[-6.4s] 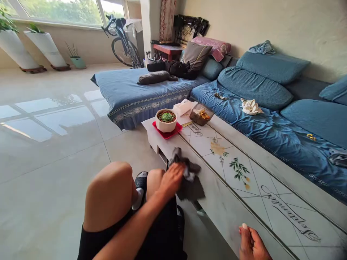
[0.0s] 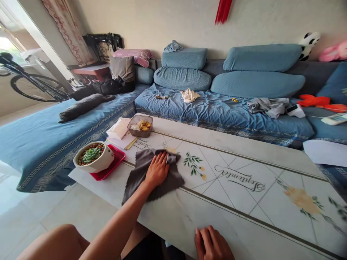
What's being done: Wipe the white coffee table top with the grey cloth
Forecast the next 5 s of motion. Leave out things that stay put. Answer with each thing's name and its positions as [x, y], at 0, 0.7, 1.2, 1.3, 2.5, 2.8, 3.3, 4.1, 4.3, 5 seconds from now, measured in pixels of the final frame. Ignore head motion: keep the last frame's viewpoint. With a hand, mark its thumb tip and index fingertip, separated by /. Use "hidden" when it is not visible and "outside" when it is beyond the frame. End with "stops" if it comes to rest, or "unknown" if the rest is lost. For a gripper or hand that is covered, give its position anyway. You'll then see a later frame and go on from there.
grey cloth: [152, 176] [137, 184] [139, 196] [129, 190] [147, 209] outside [162, 224] outside outside outside
left hand: [168, 165]/[168, 155] [151, 172]/[151, 162] [154, 196]/[159, 182] [147, 186]/[150, 173] [104, 205]/[116, 191] [105, 204]/[115, 191] [107, 204]/[116, 191] stops
right hand: [198, 230]/[201, 241] [202, 235]/[203, 250] [212, 236]/[216, 254] [213, 236]/[216, 252] [131, 216]/[125, 199] outside/[224, 251] [145, 235]/[141, 214] [210, 258]/[205, 233] outside/[199, 248] outside/[204, 252]

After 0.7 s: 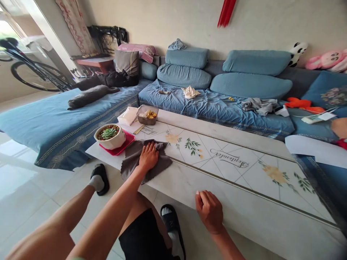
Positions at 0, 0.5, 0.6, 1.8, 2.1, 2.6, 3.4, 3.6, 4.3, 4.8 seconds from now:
grey cloth: [145, 160] [147, 169] [139, 164] [156, 176] [227, 222] [168, 186] [213, 211] [215, 212] [208, 215] [205, 214]
left hand: [157, 151]/[157, 144] [160, 168]/[164, 159] [155, 161]/[156, 152] [119, 174]/[128, 164] [119, 173]/[128, 164] stops
right hand: [198, 193]/[199, 203] [206, 192]/[208, 204] [207, 192]/[208, 203] [142, 182]/[137, 169] [217, 224]/[213, 204] [153, 196]/[151, 180] [203, 208]/[201, 190] [204, 214]/[196, 201] [204, 211]/[199, 204] [206, 210]/[201, 210]

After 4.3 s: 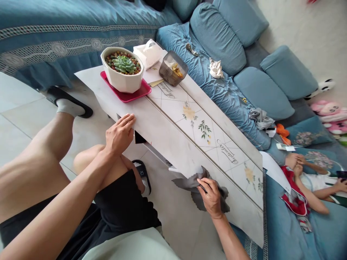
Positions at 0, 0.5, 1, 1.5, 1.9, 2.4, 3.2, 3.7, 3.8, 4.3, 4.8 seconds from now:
grey cloth: [203, 189] [200, 187] [194, 183] [192, 182] [189, 179] [222, 200] [185, 158] [181, 127] [173, 141] [207, 131] [200, 165]
right hand: [200, 185]/[198, 180] [201, 185]/[198, 184] [196, 181]/[195, 180] [194, 179]/[192, 178] [186, 172]/[184, 172] [225, 184]/[225, 185] [189, 157]/[187, 146] [180, 119]/[185, 113] [172, 134]/[174, 122] [208, 124]/[211, 123] [204, 160]/[206, 149]

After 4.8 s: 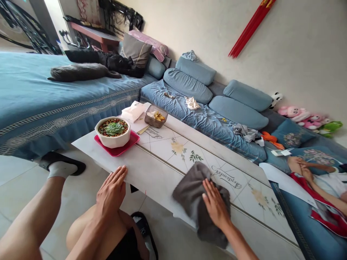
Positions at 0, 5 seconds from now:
grey cloth: [202, 202] [164, 173]
left hand: [122, 181]/[128, 169] [180, 177]/[184, 166]

